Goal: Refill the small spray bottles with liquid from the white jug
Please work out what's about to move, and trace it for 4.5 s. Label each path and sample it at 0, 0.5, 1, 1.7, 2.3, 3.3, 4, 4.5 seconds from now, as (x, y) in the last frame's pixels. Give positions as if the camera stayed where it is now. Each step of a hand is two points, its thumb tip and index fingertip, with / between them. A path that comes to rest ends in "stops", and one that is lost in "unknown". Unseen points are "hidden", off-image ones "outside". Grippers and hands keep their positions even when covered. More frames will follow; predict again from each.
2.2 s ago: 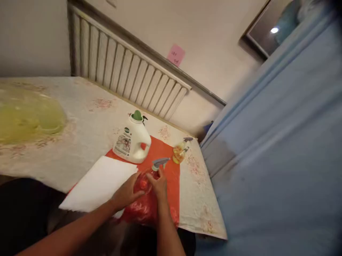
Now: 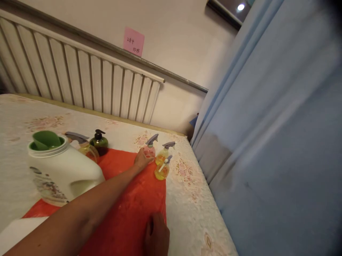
left hand: (153, 157)/(146, 149) (153, 158)/(147, 151) (151, 161)/(145, 151) (103, 248)/(109, 239) outside outside/(64, 232) outside/(60, 235) (51, 245)/(51, 246)
right hand: (152, 222)/(149, 222) (152, 221)/(148, 221) (152, 221)/(148, 221) (152, 222)/(149, 220) (153, 224)/(150, 220) (151, 226)/(150, 221) (149, 227)/(150, 224) (130, 214)/(133, 210)

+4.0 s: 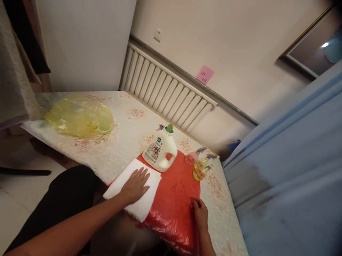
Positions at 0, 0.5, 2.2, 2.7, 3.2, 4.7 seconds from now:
yellow spray bottle: hidden hidden hidden hidden (187, 177) (169, 192)
gray spray head with tube: (160, 127) (160, 127) hidden (186, 137) (203, 167) (192, 176)
left hand: (147, 185)/(149, 175) (150, 177)/(147, 177) (145, 172)/(150, 170) (146, 171)/(152, 169) (146, 169)/(150, 169) (166, 204)/(170, 182)
right hand: (194, 199)/(192, 200) (186, 184)/(185, 184) unknown

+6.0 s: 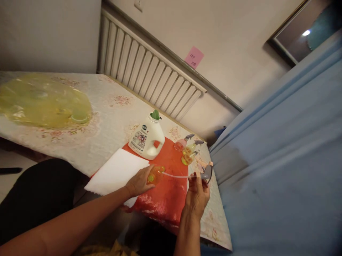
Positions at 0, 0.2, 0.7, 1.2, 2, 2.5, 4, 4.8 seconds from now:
gray spray head with tube: (205, 174) (204, 175) (197, 177) (180, 173) (168, 170) stops
right hand: (198, 175)/(201, 176) (197, 178)/(200, 180) (193, 181)/(195, 181) (179, 179)/(179, 179) (169, 171)/(168, 173) (166, 174)/(167, 170) (159, 174)/(162, 167) (168, 169)/(170, 163)

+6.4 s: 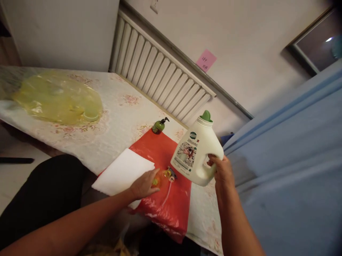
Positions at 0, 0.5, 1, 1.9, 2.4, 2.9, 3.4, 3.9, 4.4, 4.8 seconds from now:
white jug with green spout: (197, 153) (215, 201) (209, 214) (204, 209) (205, 209) (206, 206) stops
right hand: (209, 155)/(211, 155) (227, 196)/(229, 201) (221, 204)/(219, 203) (216, 200)/(212, 200) (218, 198)/(214, 198) (219, 196)/(215, 194) (219, 194)/(215, 193) stops

